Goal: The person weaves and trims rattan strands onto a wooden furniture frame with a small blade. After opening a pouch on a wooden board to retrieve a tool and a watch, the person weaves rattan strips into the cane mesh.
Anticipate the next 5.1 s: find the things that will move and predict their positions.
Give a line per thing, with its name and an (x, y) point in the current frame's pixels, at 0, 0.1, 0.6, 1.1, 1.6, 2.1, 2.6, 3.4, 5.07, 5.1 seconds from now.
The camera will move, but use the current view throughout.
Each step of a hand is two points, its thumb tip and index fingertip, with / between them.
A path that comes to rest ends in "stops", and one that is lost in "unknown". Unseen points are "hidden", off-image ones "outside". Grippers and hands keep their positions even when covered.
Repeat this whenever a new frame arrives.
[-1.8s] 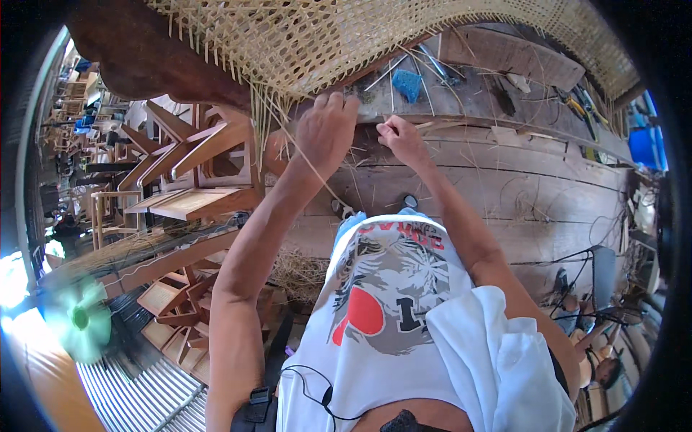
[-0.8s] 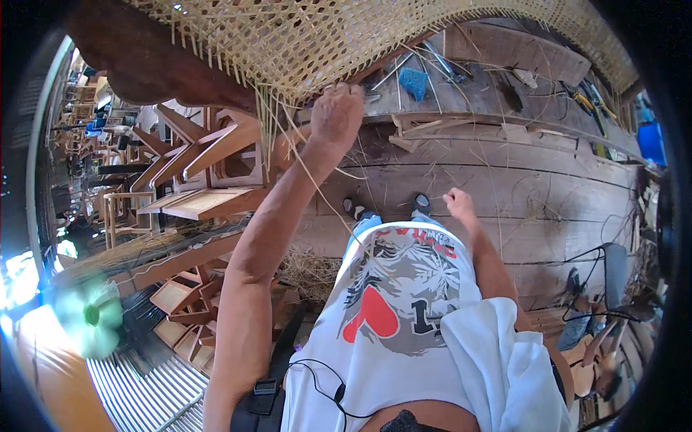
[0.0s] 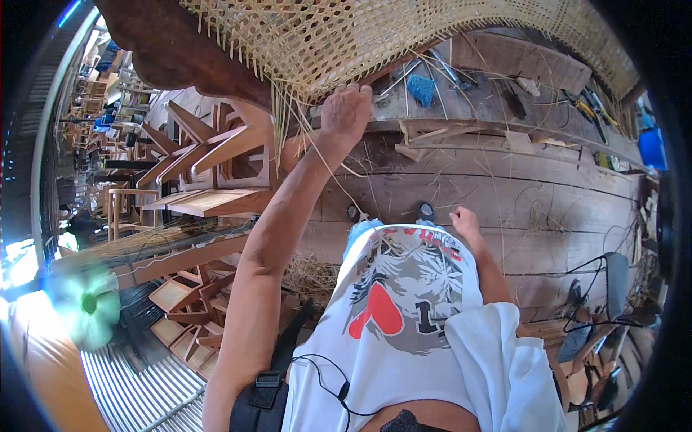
small knife: hidden hidden hidden hidden hidden hidden hidden (374, 162) (309, 96) (308, 96)
long rattan strand: (328, 167) (328, 167) (328, 167) (349, 160) (339, 172) (345, 141) (336, 167) (321, 143) (221, 90) (216, 84)
left hand: (364, 100)/(362, 97) (365, 101)/(364, 98) (350, 125)/(355, 120) (296, 111)/(292, 105) (285, 127)/(287, 118) (343, 130)/(349, 120) (353, 102)/(350, 104) (380, 130)/(370, 126) (268, 88)/(267, 90) (269, 87)/(267, 89)
right hand: (450, 214)/(455, 216) (450, 215)/(455, 217) (448, 204)/(452, 206) (441, 193)/(446, 194) (384, 144)/(389, 147) (282, 101)/(286, 99) (344, 127)/(322, 131) (380, 164)/(373, 158) (319, 106)/(327, 100) (317, 106)/(325, 101)

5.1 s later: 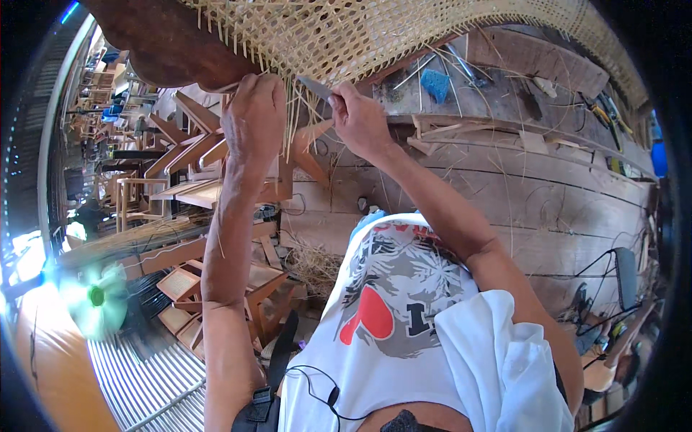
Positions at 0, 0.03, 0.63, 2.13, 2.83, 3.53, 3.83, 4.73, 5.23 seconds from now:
small knife: (319, 90) (318, 90) (311, 93) (309, 90) (308, 90) (307, 89) (308, 91) (306, 90) (301, 93)
long rattan strand: (224, 90) (219, 83) (184, 70) (182, 36) (199, 20) (193, 18) (191, 17) hidden hidden
right hand: (330, 100)/(338, 95) (328, 101)/(336, 95) (321, 104)/(325, 104) (314, 98)/(315, 101) (317, 98)/(322, 100) (318, 98)/(322, 96) (317, 98)/(321, 98) (318, 99)/(322, 97) (309, 99)/(310, 103)

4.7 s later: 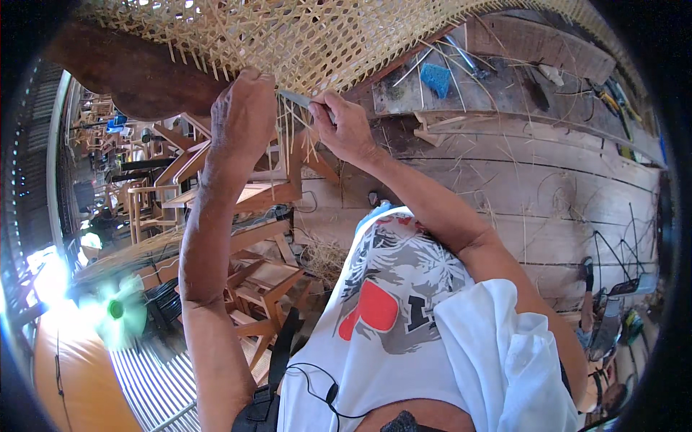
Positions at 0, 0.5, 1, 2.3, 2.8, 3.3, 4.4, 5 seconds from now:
small knife: (299, 100) (296, 103) (294, 103) (297, 102) (297, 103) (312, 93) (315, 80) (309, 82)
long rattan strand: hidden hidden hidden hidden (150, 52) (211, 104) (206, 94) (233, 98)
left hand: (267, 90)/(263, 91) (266, 94)/(264, 91) (268, 93)/(264, 91) (269, 96)/(265, 91) (260, 95)/(260, 93) (270, 103)/(266, 78) (253, 92)/(255, 83) (279, 112)/(282, 83)
right hand: (312, 109)/(317, 105) (304, 108)/(306, 113) (302, 109)/(309, 110) (309, 107)/(314, 109) (311, 110)/(310, 108) (296, 103)/(312, 103) (296, 93)/(303, 95) (292, 87)/(299, 96)

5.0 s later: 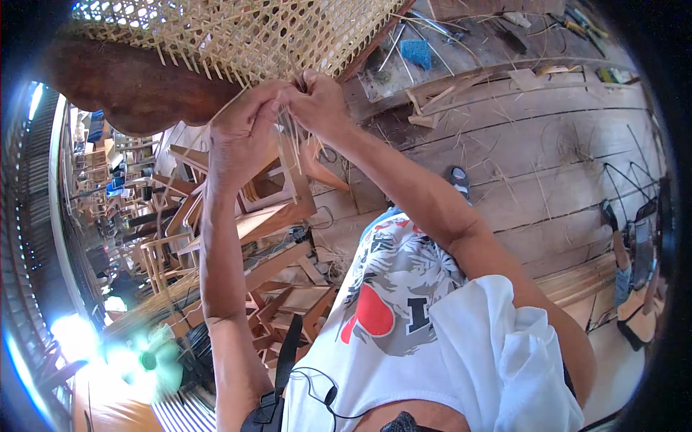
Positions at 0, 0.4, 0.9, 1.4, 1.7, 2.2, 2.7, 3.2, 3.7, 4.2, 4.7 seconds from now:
small knife: (298, 78) (325, 81) (329, 86) (313, 80) (301, 91) (336, 79) (345, 86) (323, 84) (320, 87) (343, 86) (338, 46)
long rattan strand: (227, 105) (278, 85) (276, 83) (165, 76) (168, 64) (174, 55) (242, 126) (266, 199) (282, 211) (293, 190) (295, 208)
left hand: (278, 102)/(275, 73) (264, 90)/(269, 60) (259, 89)/(255, 55) (260, 88)/(249, 52) (267, 87)/(258, 53) (263, 84)/(264, 59) (288, 174)/(281, 154) (276, 119)/(270, 116) (266, 106)/(264, 108) (278, 110)/(267, 113) (338, 215)/(330, 215)
right hand: (283, 86)/(292, 95) (311, 90)/(319, 97) (310, 93)/(320, 94) (296, 95)/(314, 90) (288, 106)/(302, 98) (333, 90)/(344, 85) (333, 98)/(341, 88) (310, 91)/(314, 88) (313, 94)/(317, 86) (326, 90)/(334, 92) (320, 58)/(334, 48)

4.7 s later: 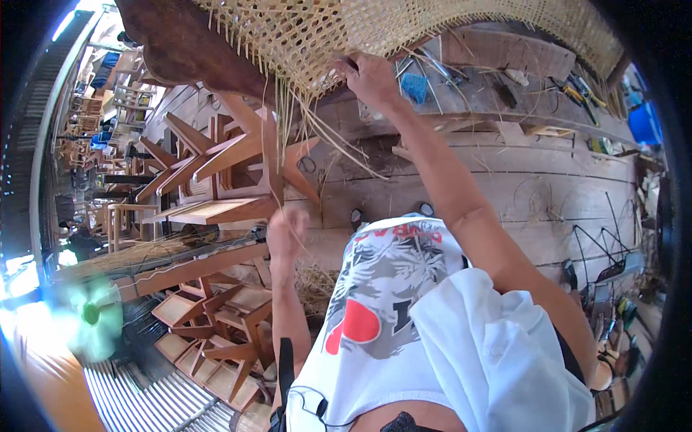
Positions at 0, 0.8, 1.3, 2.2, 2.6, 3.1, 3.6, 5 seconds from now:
small knife: (348, 63) (420, 98) (450, 117) (308, 101) (437, 114) (444, 116) hidden hidden
blue sponge: (414, 87) (414, 87) (414, 87) (286, 90) (429, 110) (434, 94) (434, 94) hidden
left hand: (305, 214)/(298, 213) (409, 112)/(408, 89) (337, 128)/(337, 119) (259, 107)/(255, 107) (314, 229)/(315, 230) (369, 221)/(367, 214) (346, 211)/(343, 207) (504, 226)/(500, 216)
right hand: (330, 69)/(345, 64) (384, 100)/(388, 93) (436, 116)/(446, 111) (322, 103)/(311, 85) (430, 118)/(432, 101) (438, 130)/(453, 112) (452, 340)/(449, 346) (424, 302)/(413, 300)

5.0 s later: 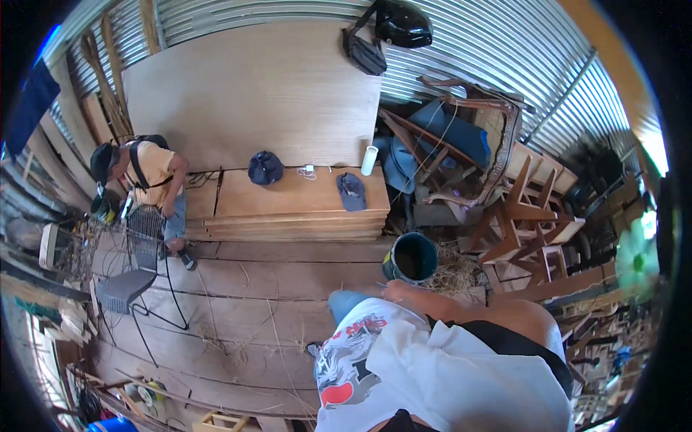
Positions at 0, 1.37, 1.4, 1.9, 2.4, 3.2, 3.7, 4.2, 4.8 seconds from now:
small knife: hidden hidden hidden hidden hidden hidden (366, 85) (324, 75) (353, 35)
left hand: (308, 374)/(308, 378) (278, 63)/(296, 74) (282, 74)/(301, 86) (335, 243)/(328, 258) (317, 249)/(310, 253) (330, 158)/(320, 154) (312, 147)/(300, 152) (299, 150)/(289, 154) (296, 151)/(284, 157)
right hand: (379, 297)/(387, 296) (337, 240)/(350, 245) (337, 239)/(349, 244) (360, 238)/(368, 250) (360, 226)/(370, 241) (372, 205)/(376, 208) (360, 84)/(363, 79) (327, 76)/(329, 74) (353, 40)/(358, 41)

